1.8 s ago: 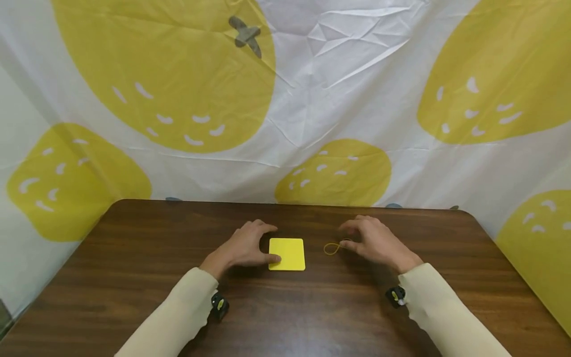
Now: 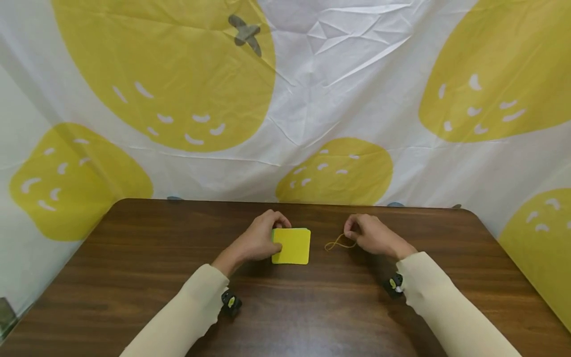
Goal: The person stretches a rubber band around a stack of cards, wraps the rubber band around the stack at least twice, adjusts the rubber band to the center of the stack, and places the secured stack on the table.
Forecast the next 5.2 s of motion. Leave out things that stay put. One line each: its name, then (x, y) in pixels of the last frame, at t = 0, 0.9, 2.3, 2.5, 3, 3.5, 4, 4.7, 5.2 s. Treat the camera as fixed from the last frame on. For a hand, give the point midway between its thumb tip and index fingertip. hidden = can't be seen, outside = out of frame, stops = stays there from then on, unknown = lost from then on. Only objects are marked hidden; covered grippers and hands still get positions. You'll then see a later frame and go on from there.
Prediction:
stack of yellow cards: (291, 246) (292, 248) (290, 227) (292, 228) (295, 235) (300, 235) (301, 231) (301, 230) (293, 214)
yellow rubber band: (339, 242) (343, 235) (356, 211) (339, 227) (319, 236) (313, 236) stops
left hand: (287, 235) (288, 241) (286, 222) (287, 222) (293, 228) (297, 228) (300, 221) (299, 220) (289, 207)
right hand: (346, 231) (345, 226) (343, 203) (330, 220) (313, 235) (308, 233) (309, 225) (310, 227) (307, 244)

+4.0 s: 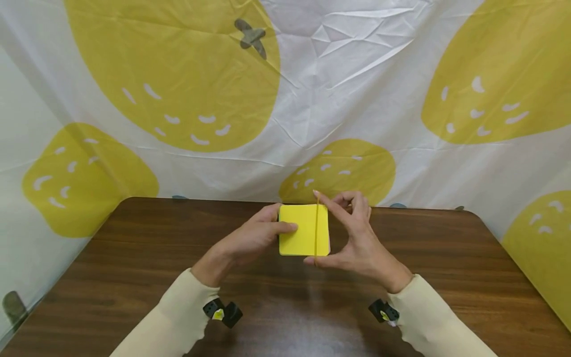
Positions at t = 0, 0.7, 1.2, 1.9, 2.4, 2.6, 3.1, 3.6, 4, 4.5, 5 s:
stack of yellow cards: (304, 230) (304, 230) (296, 214) (274, 198) (277, 187) (287, 198) (302, 217) (298, 237) (302, 241) (303, 239) (306, 233)
yellow rubber band: (316, 231) (317, 231) (314, 233) (303, 227) (304, 203) (315, 215) (341, 220) (335, 232) (325, 241) stops
left hand: (303, 220) (302, 219) (292, 207) (273, 195) (274, 184) (284, 196) (298, 214) (295, 224) (301, 231) (303, 228) (303, 222)
right hand: (312, 225) (313, 226) (309, 243) (313, 247) (325, 212) (325, 214) (324, 217) (319, 228) (311, 237) (308, 239) (305, 245)

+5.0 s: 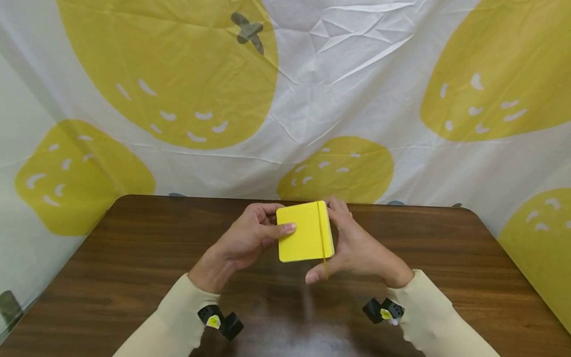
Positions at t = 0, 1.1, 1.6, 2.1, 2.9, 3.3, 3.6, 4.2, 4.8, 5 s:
stack of yellow cards: (304, 231) (268, 186) (283, 203) (299, 230) (301, 237) (299, 236) (302, 234) (306, 229) (302, 236) (303, 236)
yellow rubber band: (322, 238) (301, 230) (303, 220) (318, 232) (313, 239) (311, 237) (313, 235) (318, 230) (314, 237) (314, 237)
left hand: (301, 221) (265, 183) (276, 198) (294, 224) (298, 233) (299, 230) (300, 227) (295, 219) stops
right hand: (303, 243) (313, 223) (317, 227) (326, 233) (321, 216) (321, 221) (323, 223) (326, 218) (322, 224) (322, 224)

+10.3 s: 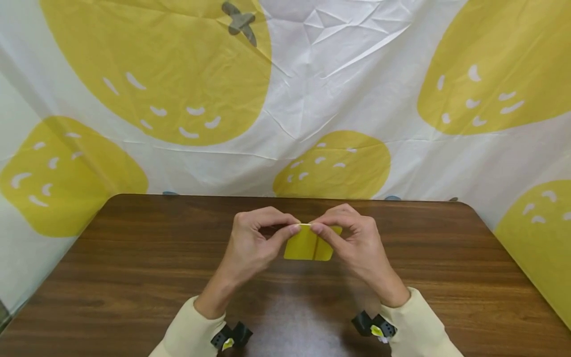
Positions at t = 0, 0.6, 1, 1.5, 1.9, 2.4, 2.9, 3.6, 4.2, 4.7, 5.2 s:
stack of yellow cards: (310, 242) (311, 240) (311, 240) (313, 241) (312, 242) (313, 240) (301, 229) (291, 216) (306, 201) (312, 193) (315, 194)
yellow rubber band: (316, 243) (316, 240) (315, 241) (317, 242) (315, 243) (315, 241) (302, 229) (290, 216) (306, 201) (312, 193) (315, 194)
left hand: (303, 224) (301, 223) (302, 224) (304, 225) (305, 225) (303, 223) (288, 213) (272, 201) (279, 203) (294, 216) (297, 217)
right hand: (314, 223) (320, 222) (316, 224) (315, 225) (313, 225) (317, 221) (324, 221) (310, 237) (319, 223) (323, 217) (318, 219)

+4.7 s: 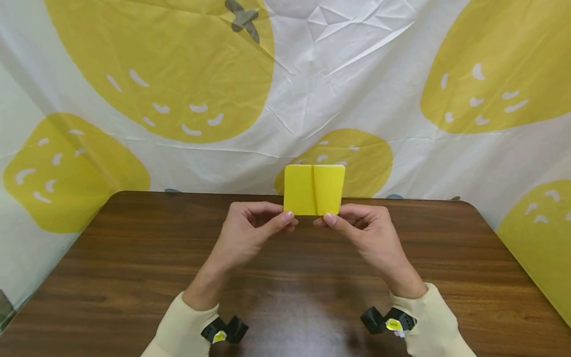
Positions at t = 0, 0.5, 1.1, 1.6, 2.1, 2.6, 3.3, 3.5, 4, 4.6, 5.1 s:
stack of yellow cards: (314, 190) (318, 191) (323, 193) (323, 192) (327, 196) (331, 204) (336, 208) (335, 209) (338, 210) (330, 203) (325, 200)
yellow rubber band: (314, 190) (318, 191) (324, 193) (324, 192) (327, 196) (329, 204) (335, 208) (335, 209) (335, 209) (327, 202) (324, 200)
left hand: (296, 214) (299, 215) (303, 216) (304, 216) (306, 219) stops
right hand: (325, 215) (320, 217) (320, 217) (322, 216) (324, 217) (323, 216) (323, 218) (323, 219) (321, 222) (325, 216) (337, 202)

